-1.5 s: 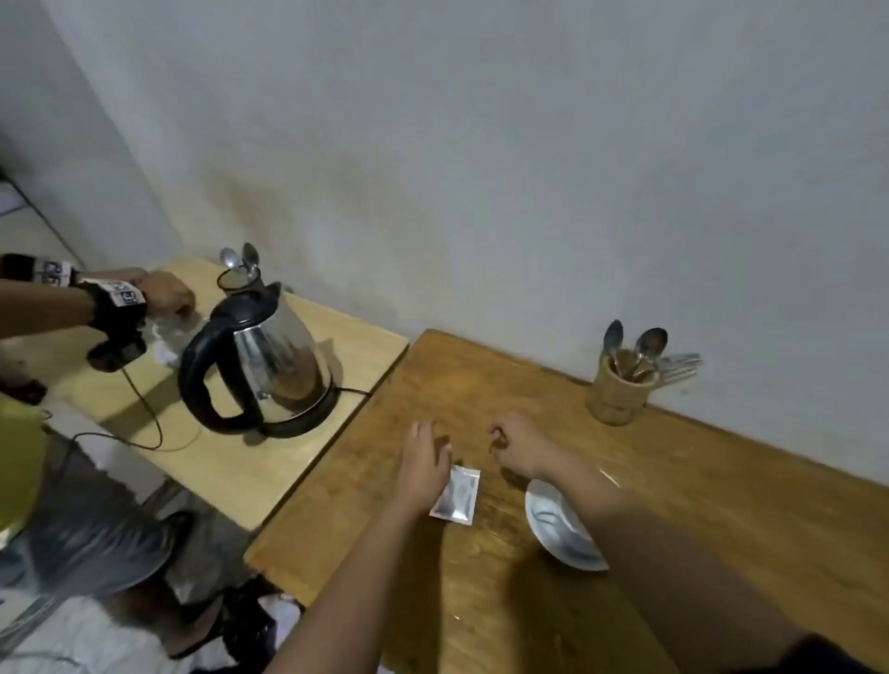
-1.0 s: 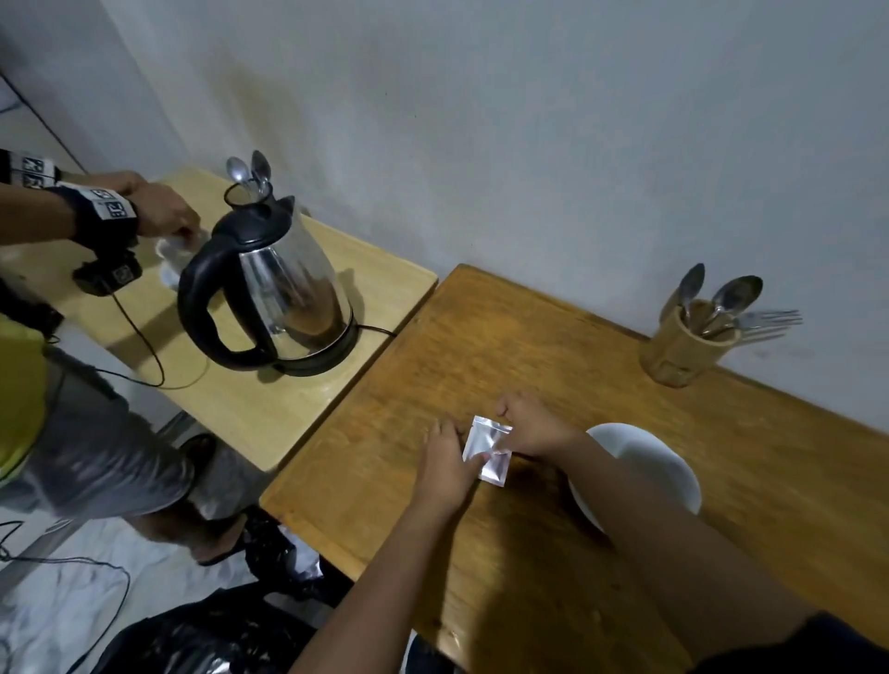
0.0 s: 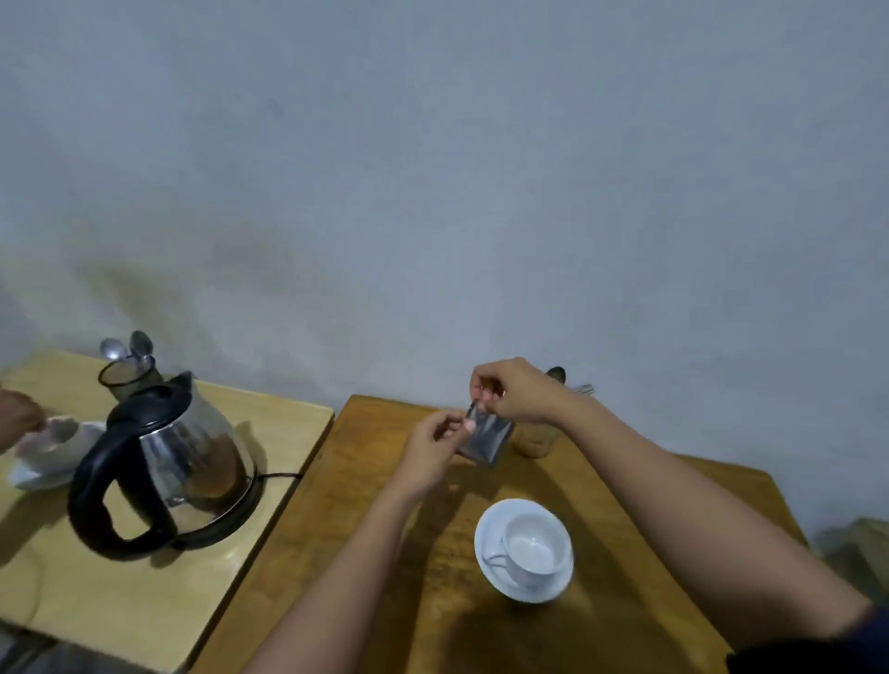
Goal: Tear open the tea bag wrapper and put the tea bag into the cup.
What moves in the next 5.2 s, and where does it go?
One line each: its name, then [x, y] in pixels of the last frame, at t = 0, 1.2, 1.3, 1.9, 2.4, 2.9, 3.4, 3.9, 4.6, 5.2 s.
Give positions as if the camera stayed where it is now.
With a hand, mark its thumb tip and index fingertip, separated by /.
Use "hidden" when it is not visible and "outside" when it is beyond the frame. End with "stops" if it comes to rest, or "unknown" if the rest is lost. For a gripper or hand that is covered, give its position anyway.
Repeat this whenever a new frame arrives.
silver foil sachet: [485, 435] [528, 430] [510, 432] [401, 411] [351, 450] [366, 476] [515, 454] [577, 502] [550, 523] [549, 520]
narrow foil strip: hidden hidden hidden [435, 459] [404, 571] [381, 614] stops
left hand: [471, 428]/[473, 424] [521, 394]/[531, 398] [503, 400]/[516, 403] [390, 382]/[398, 395] [340, 424]/[344, 426] [353, 452]/[360, 452] [501, 429]/[505, 430] [561, 504]/[566, 481] [539, 519]/[542, 519] [544, 521]/[542, 524]
right hand: [491, 403]/[476, 404] [537, 389]/[528, 402] [516, 397]/[507, 411] [437, 427]/[432, 430] [431, 532]/[416, 537] [407, 539]/[400, 542] [513, 477]/[516, 491] [590, 504]/[588, 502] [568, 503]/[558, 501] [563, 505]/[556, 505]

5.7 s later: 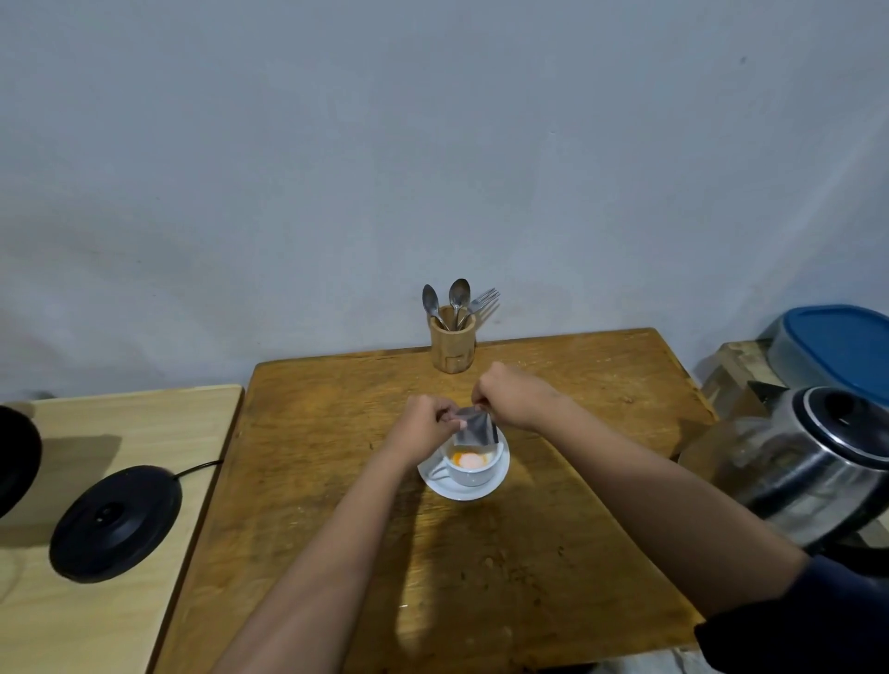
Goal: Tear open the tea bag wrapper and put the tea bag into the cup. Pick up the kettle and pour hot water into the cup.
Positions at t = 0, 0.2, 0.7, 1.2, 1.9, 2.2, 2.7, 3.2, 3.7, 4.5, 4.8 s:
silver foil sachet: [475, 428] [466, 416] [465, 432] [363, 500] [358, 545] [361, 550] [352, 543] stops
steel electric kettle with black handle: [795, 468] [795, 468] [795, 468] [795, 468] [795, 468] [795, 468] [795, 468] [795, 468] [840, 495] [844, 496] [852, 494]
left hand: [466, 423]/[465, 429] [461, 418]/[461, 423] [453, 422]/[455, 424] [349, 489]/[347, 491] [351, 546]/[342, 521] [349, 554]/[337, 520] [402, 489]/[395, 467] [439, 459]/[445, 461] [437, 450]/[445, 453] [430, 447]/[433, 446] [434, 446]/[434, 446]
right hand: [489, 406]/[484, 416] [483, 407]/[482, 415] [479, 411]/[477, 418] [378, 487]/[367, 483] [374, 543]/[362, 521] [383, 550]/[368, 528] [502, 399]/[491, 385] outside outside outside outside

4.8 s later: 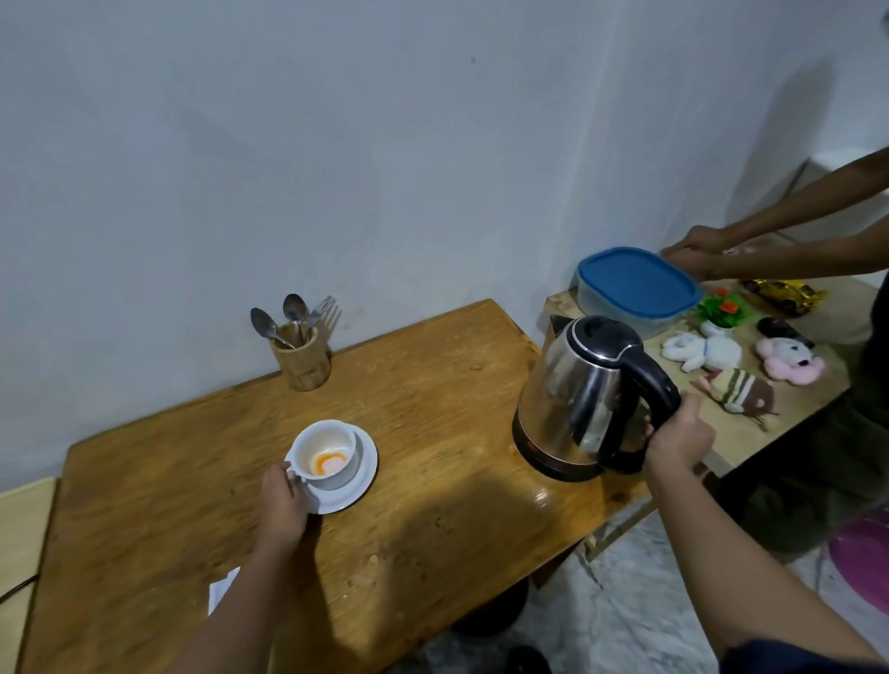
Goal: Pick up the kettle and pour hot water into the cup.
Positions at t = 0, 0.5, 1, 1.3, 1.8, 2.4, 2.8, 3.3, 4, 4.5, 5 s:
steel electric kettle with black handle: [585, 397] [560, 338] [444, 388] [414, 403] [403, 397] [404, 392] stops
right hand: [682, 393]/[657, 407] [662, 287]/[640, 327] [464, 296]/[481, 334] [390, 311]/[420, 331] [343, 318]/[379, 337] [330, 319]/[368, 340] [332, 320]/[370, 343] [334, 317]/[373, 341] [327, 322]/[366, 345] stops

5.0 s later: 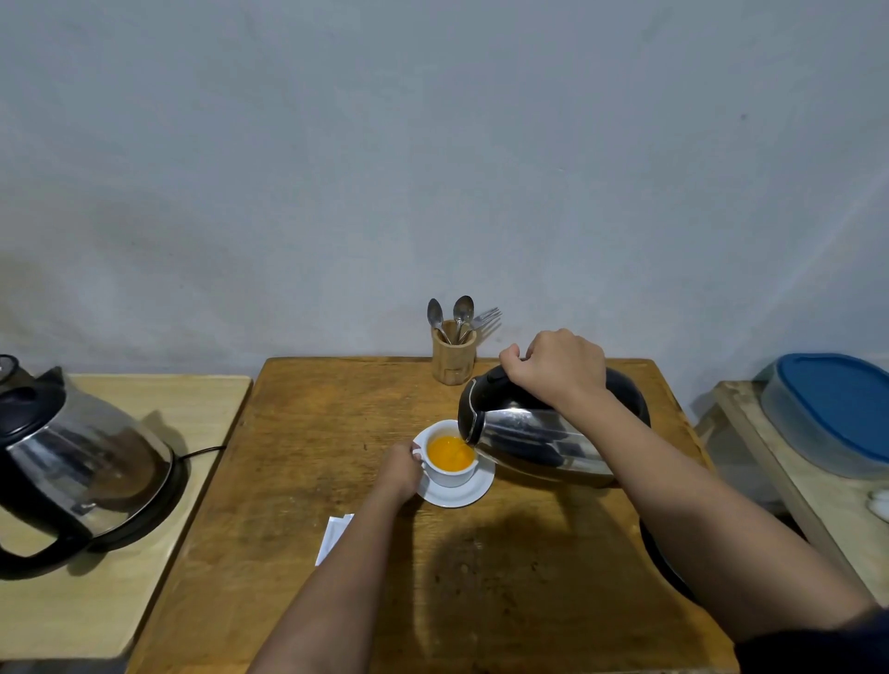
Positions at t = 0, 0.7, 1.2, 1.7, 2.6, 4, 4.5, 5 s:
steel electric kettle with black handle: [550, 427] [556, 427] [554, 430] [551, 433] [549, 455] [769, 526] [769, 530] [748, 488]
right hand: [511, 341]/[539, 375] [515, 341]/[544, 375] [512, 345]/[540, 379] [511, 345]/[541, 380] [566, 353]/[579, 390] outside outside [749, 380]/[751, 373]

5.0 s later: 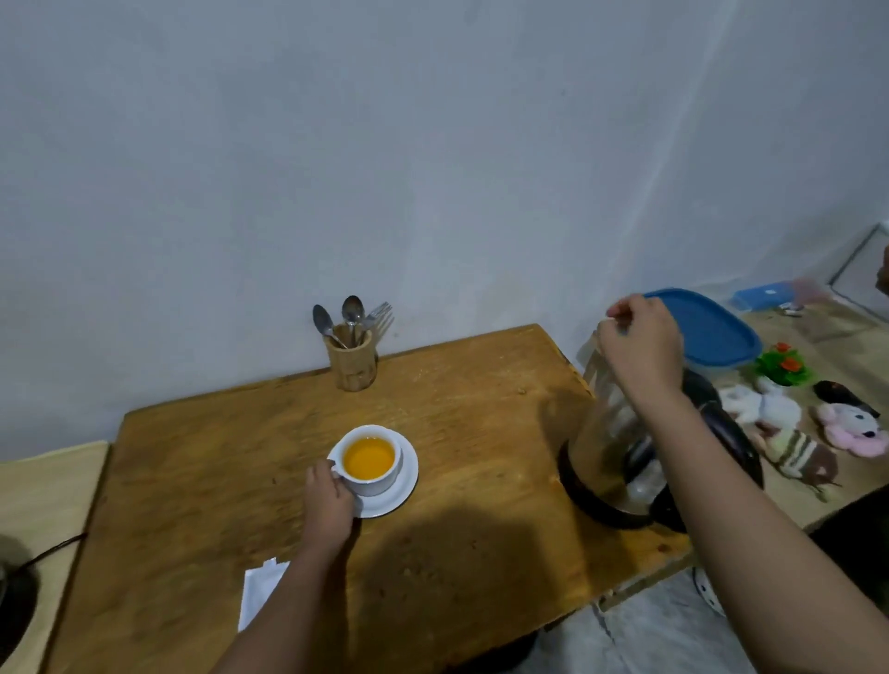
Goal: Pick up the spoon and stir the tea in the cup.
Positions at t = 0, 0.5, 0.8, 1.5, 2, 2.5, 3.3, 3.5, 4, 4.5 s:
metal spoon: [328, 328] [328, 328] [326, 331] [318, 271] [368, 407] [370, 453] [365, 441] [367, 438] [367, 435] [361, 449]
right hand: [609, 319]/[609, 313] [368, 340]/[361, 350] [337, 337]/[334, 345] [321, 270]/[319, 274] [387, 384]/[384, 393] [376, 428]/[374, 438] [349, 419]/[348, 427] [370, 402]/[364, 414] [352, 413]/[351, 420] [352, 429]/[349, 436]

